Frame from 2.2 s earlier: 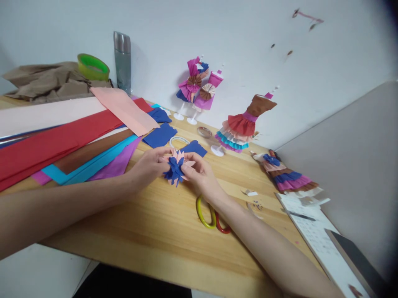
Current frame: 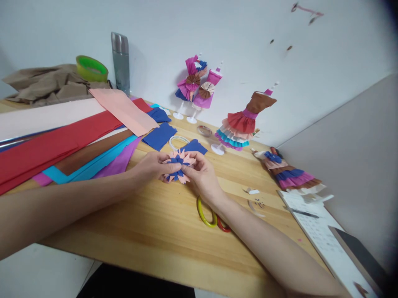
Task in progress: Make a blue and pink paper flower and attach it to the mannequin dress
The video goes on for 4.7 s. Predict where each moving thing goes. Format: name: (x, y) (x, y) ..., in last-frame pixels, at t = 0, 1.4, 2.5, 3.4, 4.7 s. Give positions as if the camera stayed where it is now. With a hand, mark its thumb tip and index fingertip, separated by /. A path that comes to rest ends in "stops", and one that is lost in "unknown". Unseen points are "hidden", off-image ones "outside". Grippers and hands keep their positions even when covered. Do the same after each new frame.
left hand: (181, 164)/(178, 170) (181, 177)/(179, 180) (177, 174)/(176, 177) (176, 170)/(176, 170) (178, 170)/(178, 176)
right hand: (180, 166)/(184, 157) (183, 164)/(183, 157) (180, 172)/(178, 168) (186, 170)/(185, 170) (182, 167)/(184, 171)

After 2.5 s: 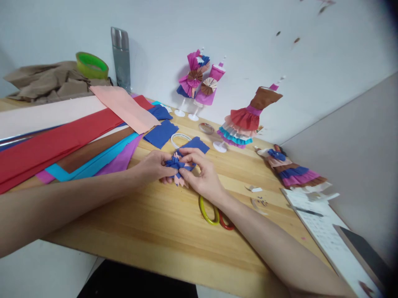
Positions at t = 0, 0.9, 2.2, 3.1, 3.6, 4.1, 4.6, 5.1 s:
blue and pink paper flower: (177, 168) (178, 163) (178, 164) (180, 166) (175, 169) (182, 159) (183, 162) (181, 166)
left hand: (179, 172)/(178, 175) (178, 168)/(178, 168) (180, 167)/(180, 173) (180, 162)/(177, 173) (180, 164)/(177, 176) (183, 161)/(181, 172) (185, 163)/(186, 170) (186, 175)/(186, 177)
right hand: (182, 170)/(181, 166) (188, 168)/(188, 168) (184, 165)/(186, 169) (186, 165)/(185, 168) (185, 169)/(181, 172) (190, 163)/(189, 166) (189, 160)/(192, 167) (185, 161)/(192, 174)

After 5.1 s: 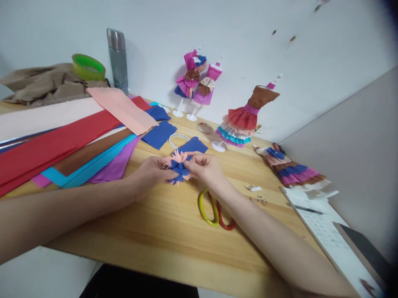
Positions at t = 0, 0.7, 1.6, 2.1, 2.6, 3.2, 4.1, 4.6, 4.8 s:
left hand: (183, 176)/(184, 177) (184, 175)/(184, 178) (180, 175)/(183, 181) (175, 171)/(180, 178) (181, 174)/(183, 180) (180, 173)/(181, 174) (183, 173)/(182, 172) (183, 161)/(182, 169) (186, 171)/(183, 170)
right hand: (183, 162)/(190, 174) (186, 167)/(191, 173) (183, 170)/(186, 177) (184, 170)/(186, 177) (183, 166)/(188, 175) (183, 171)/(186, 173) (179, 172)/(179, 153) stops

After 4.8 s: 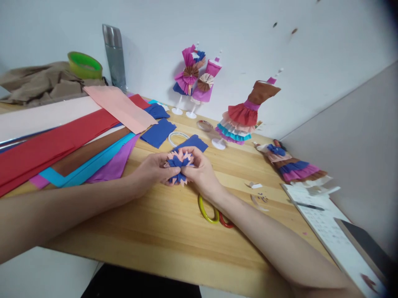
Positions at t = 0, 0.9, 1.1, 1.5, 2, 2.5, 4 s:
blue and pink paper flower: (178, 167) (179, 166) (177, 167) (177, 165) (171, 159) (173, 159) (175, 164)
left hand: (185, 170)/(182, 169) (181, 161)/(177, 171) (181, 166)/(179, 172) (181, 164)/(177, 171) (177, 157)/(177, 157) (177, 164)/(176, 160) (176, 167)/(179, 166)
right hand: (179, 169)/(180, 154) (180, 164)/(182, 158) (180, 163)/(181, 158) (181, 165)/(179, 155) (175, 171)/(179, 164) (184, 160)/(184, 167) (187, 167)/(181, 170)

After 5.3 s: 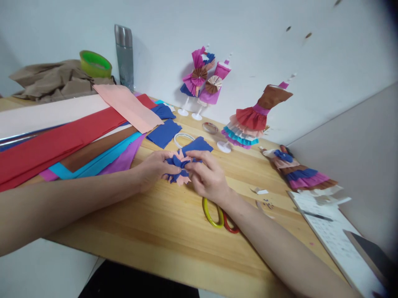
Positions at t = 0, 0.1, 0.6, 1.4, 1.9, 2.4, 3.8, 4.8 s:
blue and pink paper flower: (178, 168) (179, 168) (184, 174) (181, 173) (184, 168) (179, 171) (188, 165) (184, 167)
left hand: (185, 171)/(184, 170) (185, 173)/(185, 174) (190, 179)/(195, 162) (186, 176)/(191, 149) (182, 152)/(184, 161) (186, 173)/(182, 173) (191, 169)/(188, 172) (187, 170)/(185, 171)
right hand: (195, 170)/(185, 171) (199, 167)/(189, 163) (197, 165)/(186, 150) (179, 174)/(187, 174) (185, 166)/(185, 168) (185, 168)/(187, 170) (191, 161)/(194, 167) (191, 166)/(184, 166)

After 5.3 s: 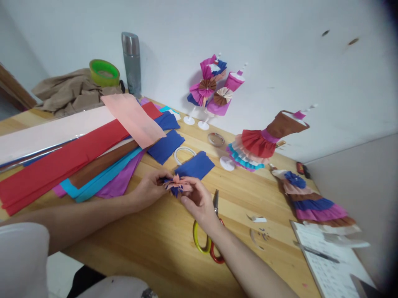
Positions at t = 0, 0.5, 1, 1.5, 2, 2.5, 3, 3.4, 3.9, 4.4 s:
blue and pink paper flower: (177, 185) (170, 171) (168, 169) (165, 164) (171, 169) (173, 176) (174, 178) (175, 182) stops
red and yellow handled scissors: (210, 234) (210, 234) (204, 223) (193, 217) (187, 217) (188, 215) (188, 217) stops
left hand: (179, 185)/(175, 184) (174, 174)/(173, 173) (171, 171)/(172, 167) (168, 167)/(169, 165) (173, 171)/(172, 171) (177, 178)/(174, 177) (178, 179)/(175, 178) (178, 182)/(176, 183) (176, 183)/(177, 180) (179, 182)/(172, 179)
right hand: (181, 195)/(182, 182) (193, 195)/(188, 195) (215, 236)/(203, 209) (206, 236)/(182, 196) (200, 211)/(173, 210) (200, 204)/(175, 209) (197, 204)/(174, 210) (194, 204)/(173, 215) (197, 209)/(175, 216) (198, 207)/(175, 217)

